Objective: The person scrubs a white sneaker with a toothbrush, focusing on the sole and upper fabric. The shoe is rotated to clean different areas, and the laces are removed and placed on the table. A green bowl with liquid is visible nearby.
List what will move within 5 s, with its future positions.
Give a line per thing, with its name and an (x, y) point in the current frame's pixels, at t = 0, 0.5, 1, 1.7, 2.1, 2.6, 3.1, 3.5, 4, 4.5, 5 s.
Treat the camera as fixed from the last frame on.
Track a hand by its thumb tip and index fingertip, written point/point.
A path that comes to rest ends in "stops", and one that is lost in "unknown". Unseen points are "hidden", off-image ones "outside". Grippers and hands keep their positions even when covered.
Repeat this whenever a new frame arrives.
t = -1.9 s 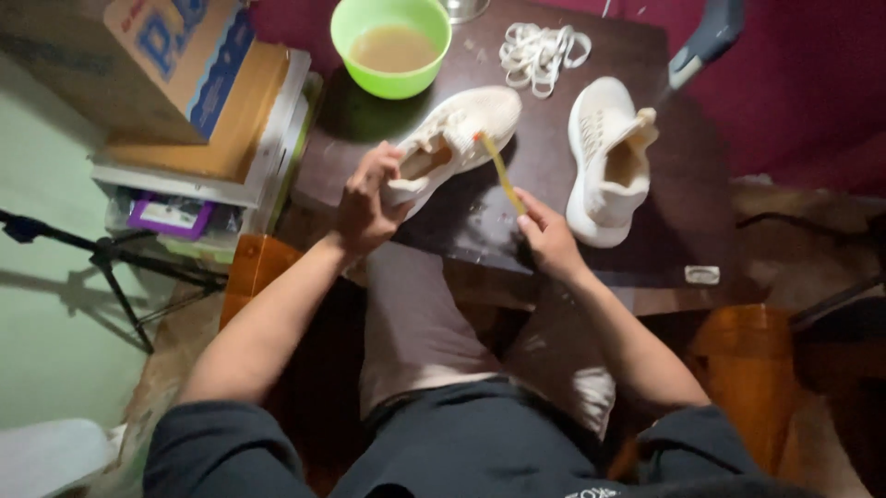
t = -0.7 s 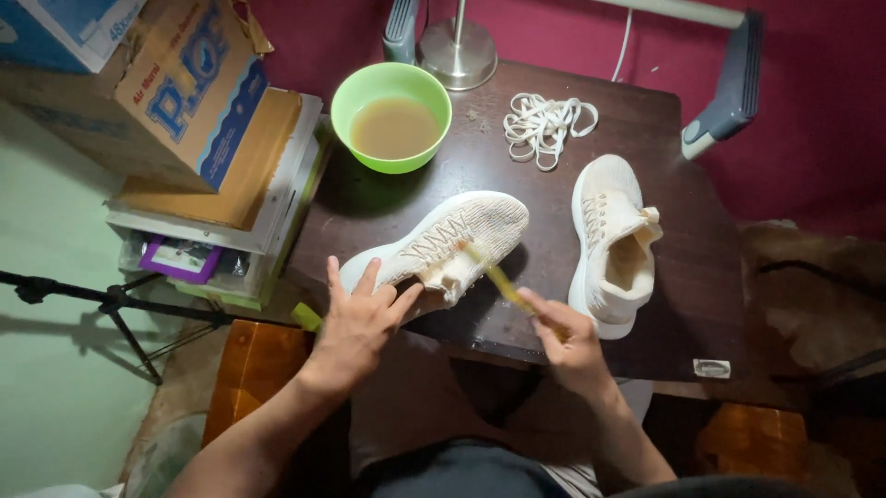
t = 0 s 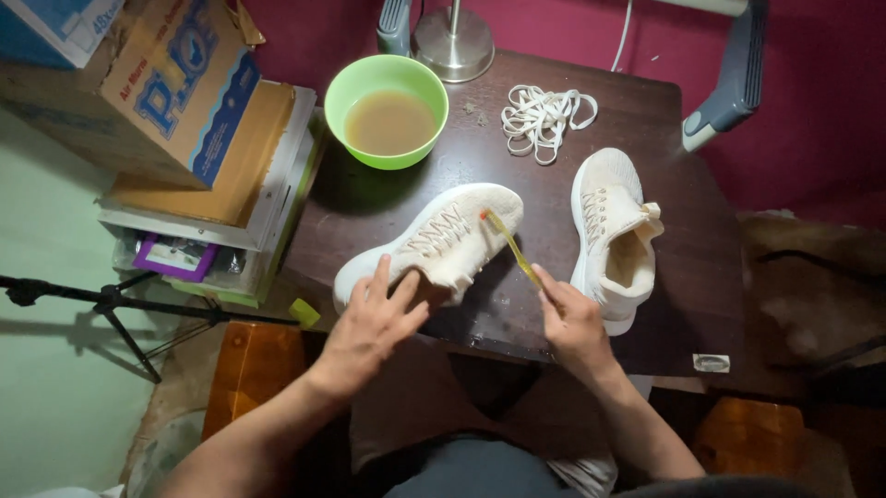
white knit sneaker: (436, 246) (435, 248) (439, 252) (443, 242) (452, 262) (447, 246) (454, 277) stops
yellow toothbrush: (516, 250) (501, 267) (490, 285) (505, 262) (527, 269) (514, 284) (498, 302) (516, 312) (498, 335) stops
left hand: (410, 314)/(421, 306) (408, 322)/(424, 323) (411, 324)/(423, 321) (398, 313)/(405, 312) (376, 310)/(419, 306) (389, 310)/(417, 289) (404, 311)/(450, 305) (402, 310)/(454, 310) (406, 311)/(456, 308) stops
right hand: (540, 304)/(524, 270) (539, 319)/(520, 287) (529, 311)/(519, 291) (533, 316)/(524, 280) (537, 327)/(530, 306) (523, 338)/(521, 307) (521, 356)/(515, 326) (544, 373)/(539, 339) (522, 394)/(514, 360) (535, 385)/(517, 349) (550, 374)/(526, 343)

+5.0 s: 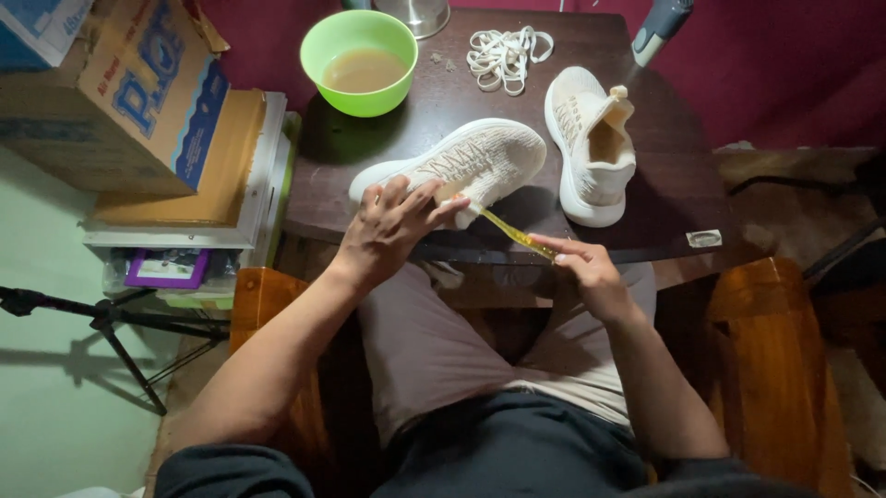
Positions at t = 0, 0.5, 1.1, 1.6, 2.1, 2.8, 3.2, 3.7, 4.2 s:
white knit sneaker: (454, 169) (450, 168) (452, 167) (452, 170) (452, 167) (432, 159) (453, 159) stops
yellow toothbrush: (505, 228) (511, 225) (510, 226) (511, 228) (510, 221) (504, 236) (499, 241) (446, 227) (443, 234)
left hand: (416, 219)/(459, 200) (414, 222)/(459, 196) (411, 224)/(459, 199) (414, 226)/(459, 200) (413, 224)/(459, 201) (409, 213)/(353, 130) (413, 218)/(403, 166) (405, 210)/(414, 180) (413, 217)/(408, 177)
right hand: (561, 255)/(533, 234) (563, 257)/(539, 232) (559, 255)/(535, 225) (561, 262)/(536, 234) (564, 263)/(541, 232) (546, 276)/(532, 250) (543, 284)/(523, 257) (479, 254)/(450, 232) (479, 260)/(450, 237)

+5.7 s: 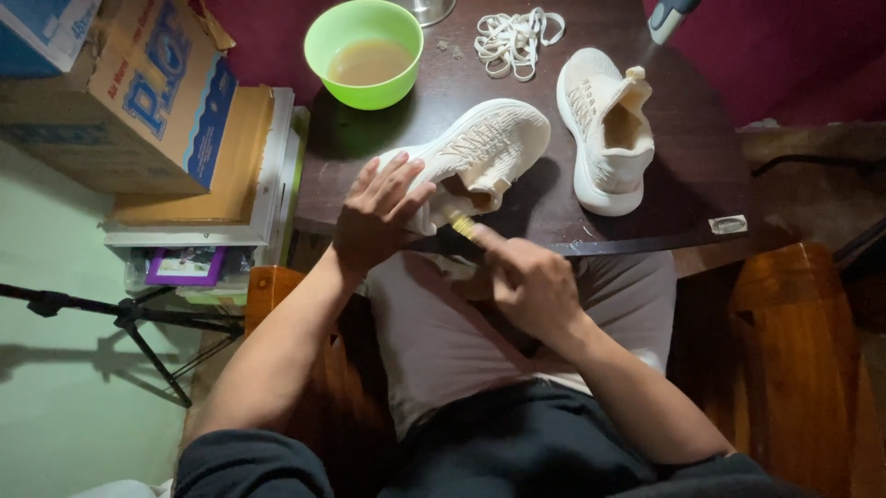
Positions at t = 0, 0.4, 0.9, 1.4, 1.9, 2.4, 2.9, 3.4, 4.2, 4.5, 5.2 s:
white knit sneaker: (465, 156) (470, 159) (467, 161) (468, 161) (467, 162) (464, 165) (464, 160) (454, 150) (448, 151) stops
yellow toothbrush: (465, 227) (484, 222) (480, 217) (484, 227) (480, 237) (488, 235) (482, 240) (476, 218) (467, 208) (483, 203) (482, 207)
left hand: (444, 229)/(432, 184) (428, 207)/(439, 195) (429, 208)/(443, 197) (433, 210)/(450, 194) (433, 209)/(449, 192) (431, 211)/(449, 193) (427, 208)/(446, 187) (420, 208)/(431, 171) (417, 195)/(435, 176) stops
right hand: (493, 264)/(472, 239) (497, 257)/(483, 231) (484, 282)/(475, 236) (498, 264)/(486, 234) (497, 269)/(484, 237) (507, 271)/(497, 248) (501, 272)/(489, 247) (498, 253)/(482, 225) (493, 254)/(487, 218) (509, 238)/(500, 216) (505, 241)/(499, 216)

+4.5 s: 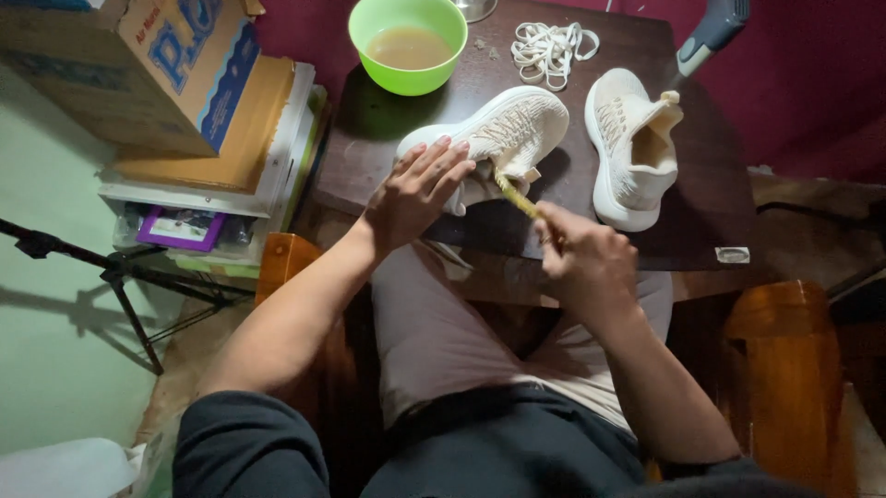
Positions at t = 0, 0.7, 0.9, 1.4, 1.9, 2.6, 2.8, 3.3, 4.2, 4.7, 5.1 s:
yellow toothbrush: (518, 198) (518, 201) (519, 193) (522, 200) (514, 204) (513, 204) (495, 216) (498, 206) (480, 205) (485, 205) (489, 207)
left hand: (450, 180)/(474, 162) (450, 179)/(475, 160) (450, 180)/(476, 158) (456, 186)/(476, 157) (453, 189)/(473, 156) (453, 185)/(477, 160) (451, 187)/(476, 158) (448, 183)/(473, 157) (443, 199)/(462, 146) stops
right hand: (539, 235)/(532, 213) (536, 236)/(533, 212) (535, 237)/(531, 216) (536, 245)/(532, 224) (531, 245)/(523, 219) (534, 253)/(521, 219) (530, 265)/(512, 228) (513, 251)/(502, 226) (501, 224)/(493, 209) (508, 225)/(493, 206) (516, 223)/(501, 203)

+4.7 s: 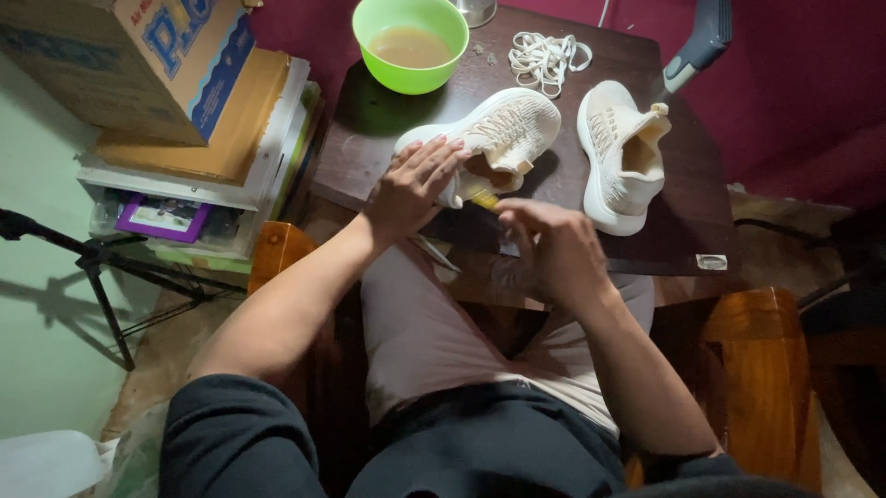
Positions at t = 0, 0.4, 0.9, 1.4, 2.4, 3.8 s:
yellow toothbrush: (487, 201) (491, 203) (483, 206) (485, 182) hidden hidden
right hand: (509, 220)/(494, 202) (516, 220)/(502, 199) (519, 223)/(500, 198) (494, 241)/(483, 216) (481, 200)/(487, 191) (490, 198)/(494, 185)

